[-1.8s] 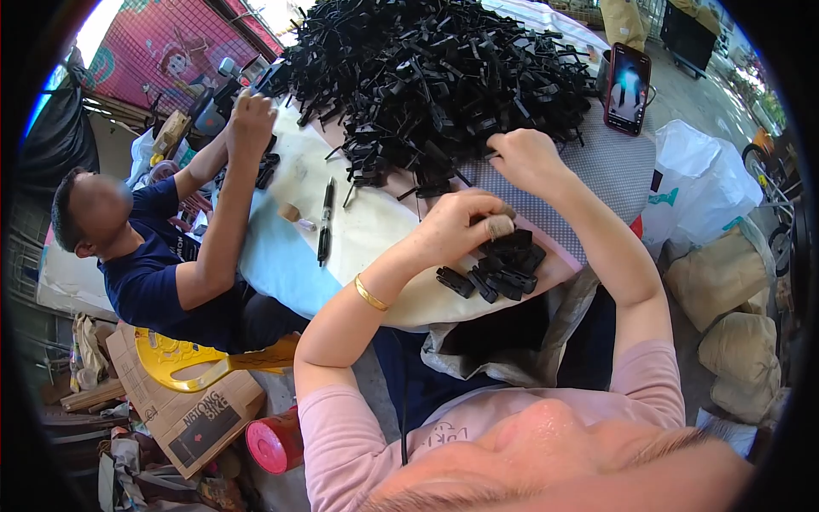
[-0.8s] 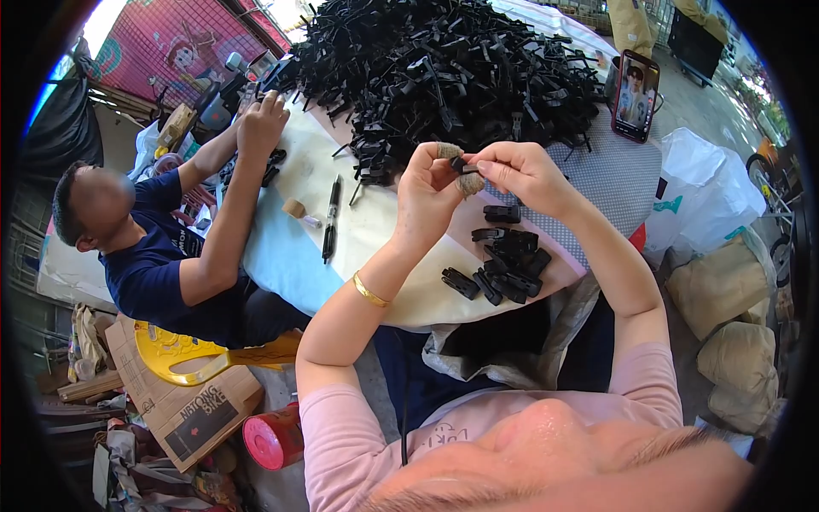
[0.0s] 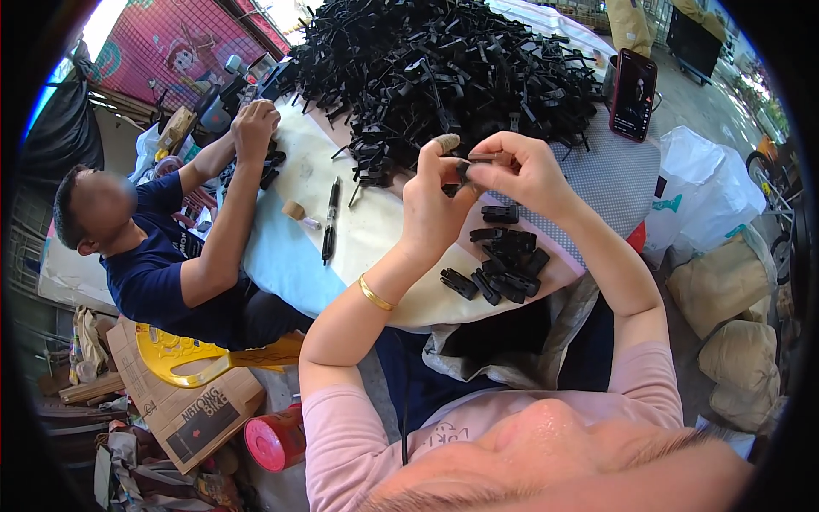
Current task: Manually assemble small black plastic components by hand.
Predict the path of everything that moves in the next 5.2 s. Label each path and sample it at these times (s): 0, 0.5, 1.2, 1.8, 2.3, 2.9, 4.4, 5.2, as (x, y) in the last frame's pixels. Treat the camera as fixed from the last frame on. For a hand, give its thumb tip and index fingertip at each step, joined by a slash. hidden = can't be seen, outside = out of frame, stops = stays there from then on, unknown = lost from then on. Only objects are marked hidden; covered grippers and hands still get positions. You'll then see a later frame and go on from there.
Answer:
small metal trimming blade: (481, 157) (501, 160) (470, 168) (482, 171) (514, 164) (479, 150) stops
black plastic clip: (458, 177) (484, 188) (463, 164) (469, 172) hidden hidden hidden hidden
black plastic clip: hidden hidden hidden hidden (497, 164) (457, 155) (467, 167) (473, 173)
left hand: (474, 181)/(451, 148) (470, 214)/(475, 176) (467, 178)/(460, 157) (476, 185)/(470, 167) (497, 209)/(484, 170) (466, 171)/(449, 143) (480, 183)/(468, 150) (481, 187)/(462, 164)
right hand: (475, 172)/(477, 164) (489, 176)/(479, 166) (481, 167)/(478, 167) (487, 165)/(493, 171) (521, 174)/(512, 163) (487, 149)/(481, 156) (477, 158)/(476, 161) (488, 153)/(487, 155)

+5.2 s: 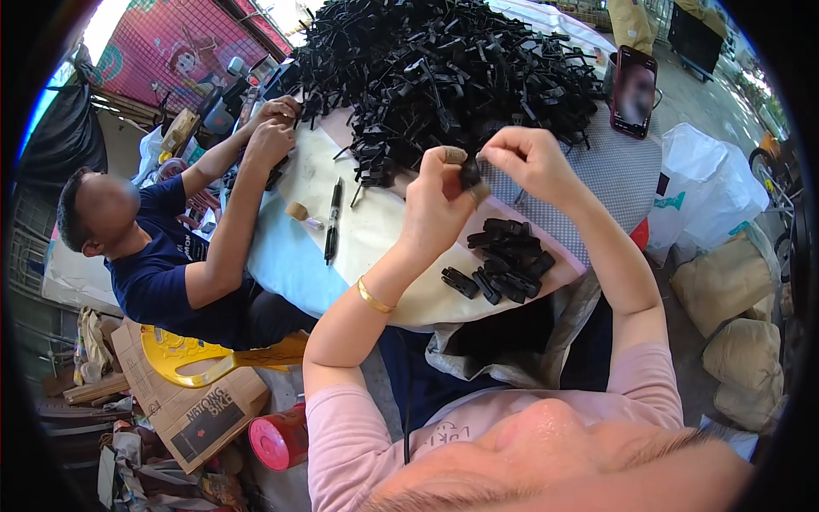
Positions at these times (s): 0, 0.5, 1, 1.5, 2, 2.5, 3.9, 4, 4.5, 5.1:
small metal trimming blade: (480, 155) (471, 164) (474, 158) (466, 177) (465, 154) hidden (468, 164) (467, 166) (461, 160) (468, 159)
black plastic clip: (470, 173) (478, 218) (478, 218) (478, 218) (478, 218) (478, 218) (478, 218) (478, 218) (478, 218) hidden
black plastic clip: hidden hidden (448, 162) (442, 152) (454, 153) (441, 173) (450, 160) (449, 161) (445, 169) (485, 227)
left hand: (479, 186)/(460, 164) (466, 176)/(465, 186) (436, 152)/(425, 140) (435, 158)/(432, 127) (454, 170)/(450, 154) (454, 172)/(446, 159) (464, 177)/(456, 147) (464, 178)/(455, 148) (460, 173)/(451, 156) (493, 200)/(497, 190)
right hand: (486, 152)/(485, 154) (464, 174)/(469, 164) (470, 171)/(471, 162) (468, 186)/(464, 172) (473, 160)/(467, 162) (468, 167)/(466, 174) (473, 160)/(461, 166) (473, 160)/(461, 165) (469, 157)/(461, 161) (498, 144)/(493, 138)

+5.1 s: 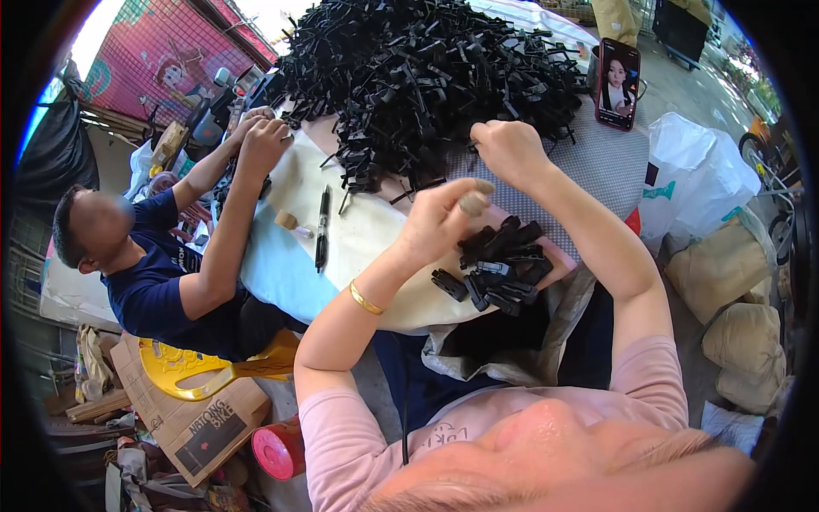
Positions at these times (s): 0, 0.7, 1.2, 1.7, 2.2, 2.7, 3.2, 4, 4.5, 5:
small metal trimming blade: (453, 160) (462, 159) (449, 168) (446, 173) (468, 159) (474, 159) (451, 165) (502, 146) (469, 158) (462, 170)
black plastic clip: hidden (442, 173) (436, 162) (430, 181) (442, 188) (464, 186) (444, 159) (483, 223) hidden hidden
black plastic clip: hidden hidden hidden hidden hidden hidden hidden (484, 144) (443, 151) (434, 155)
left hand: (480, 200)/(484, 189) (432, 173)/(445, 149) (450, 178)/(440, 146) (447, 179)/(436, 163) (461, 193)/(437, 143) (455, 195)/(459, 176) (445, 173)/(440, 154) (489, 232)/(485, 202) (465, 185)/(431, 135) (448, 175)/(424, 129)
right hand: (484, 144)/(479, 138) (464, 182)/(455, 173) (458, 167)/(451, 170) (454, 173)/(447, 180) (457, 174)/(457, 162) (466, 169)/(455, 163) (463, 162)/(459, 163) (510, 146)/(494, 131) (467, 162)/(461, 152) (450, 182)/(448, 169)

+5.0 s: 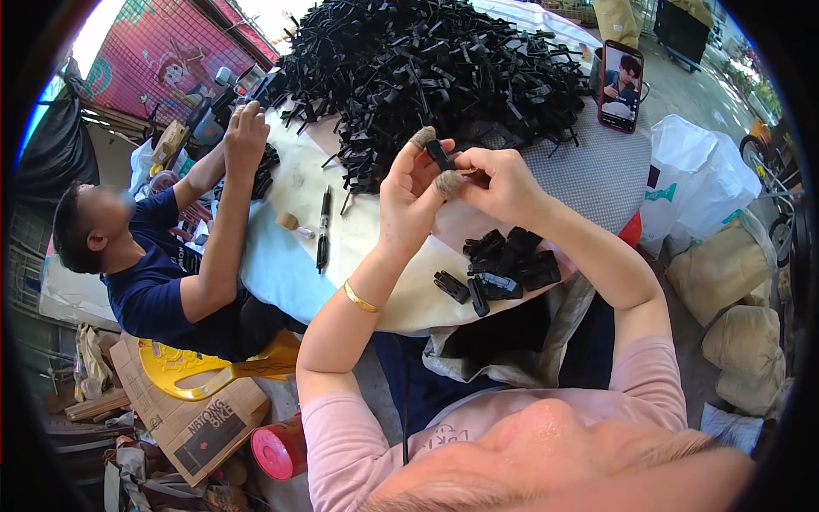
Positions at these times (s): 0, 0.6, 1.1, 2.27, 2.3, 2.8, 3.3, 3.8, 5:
small metal trimming blade: (466, 172) (455, 166) hidden (454, 166) (454, 167) (484, 153) (459, 198) (471, 157) (467, 170)
black plastic clip: (439, 156) (446, 159) (443, 170) (442, 168) (442, 169) (479, 204) stops
black plastic clip: hidden hidden hidden hidden hidden hidden (434, 182) (462, 177) (418, 159)
left hand: (452, 177)/(427, 130) (451, 176)/(442, 159) (449, 177)/(439, 166) (454, 180)/(446, 158) (454, 180)/(446, 159) (463, 219)/(460, 185) (448, 196)/(440, 164) (464, 188)/(462, 152) (406, 151)/(416, 138)
right hand: (454, 183)/(452, 170) (462, 163)/(460, 168) (456, 169)/(455, 180) (460, 167)/(453, 175) (459, 168)/(452, 176) (490, 148)/(482, 155) (457, 220)/(452, 197) (457, 174)/(470, 160) (461, 185)/(462, 168)

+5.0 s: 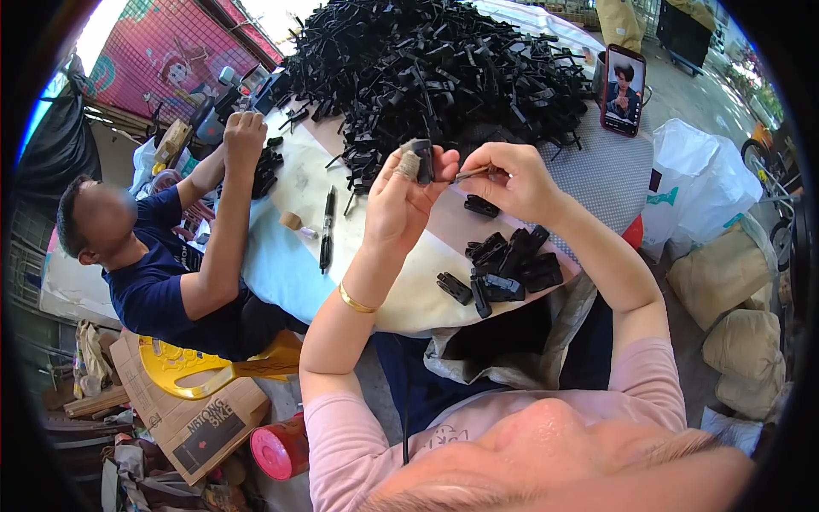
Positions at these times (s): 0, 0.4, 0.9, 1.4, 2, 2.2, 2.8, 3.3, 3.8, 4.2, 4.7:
small metal trimming blade: (471, 173) (475, 167) (458, 173) (474, 150) (492, 123) (472, 147) (472, 160) (479, 162) (468, 191) (467, 162) (474, 159)
black plastic clip: (422, 161) (459, 171) (447, 172) (442, 177) (482, 218) hidden hidden hidden hidden hidden hidden
black plastic clip: hidden hidden hidden hidden hidden hidden (440, 166) (443, 158) (462, 172) (450, 166) (442, 173)
left hand: (410, 153)/(421, 140) (461, 190)/(463, 150) (464, 185)/(452, 167) (461, 184)/(448, 171) (478, 222)/(485, 199) (459, 205)/(468, 182) (429, 170)/(429, 148) (434, 164)/(437, 152) (461, 205)/(454, 145) (463, 183)/(456, 153) (458, 182)/(447, 166)
right hand: (464, 187)/(466, 170) (463, 185)/(468, 173) (467, 173)/(462, 185) (463, 175)/(454, 185) (500, 123)/(493, 124) (484, 144)/(478, 142) (469, 168)/(467, 154) (467, 174)/(466, 152) (463, 197)/(466, 191) (476, 159)/(468, 164) (465, 171)/(457, 181)

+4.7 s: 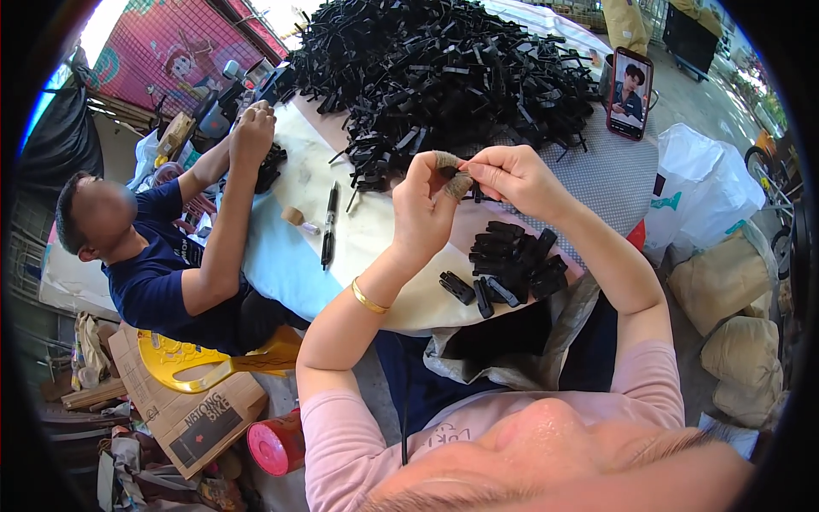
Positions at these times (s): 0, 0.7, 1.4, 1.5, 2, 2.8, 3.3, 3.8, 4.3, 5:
small metal trimming blade: (481, 158) (491, 154) (479, 165) (472, 172) (459, 182) (494, 158) (479, 154) (477, 162) (474, 170) (480, 162)
black plastic clip: (448, 172) (488, 179) (468, 173) (462, 171) (460, 168) (468, 223) stops
black plastic clip: hidden hidden hidden hidden hidden (469, 154) (434, 162) (450, 173) (459, 185) (471, 185)
left hand: (464, 181)/(453, 164) (471, 225)/(467, 149) (473, 188)/(464, 176) (471, 184)/(459, 168) (459, 187)/(452, 175) (457, 178)/(446, 152) (452, 176)/(434, 148) (467, 182)/(456, 164) (473, 191)/(450, 149) (475, 195)/(471, 182)
right hand: (471, 170)/(463, 179) (484, 165)/(484, 161) (484, 158)/(474, 162) (482, 164)/(476, 168) (474, 176)/(473, 182) (490, 173)/(489, 166) (485, 162)/(474, 161) (473, 176)/(462, 181) (467, 185)/(468, 169) (482, 168)/(472, 163)

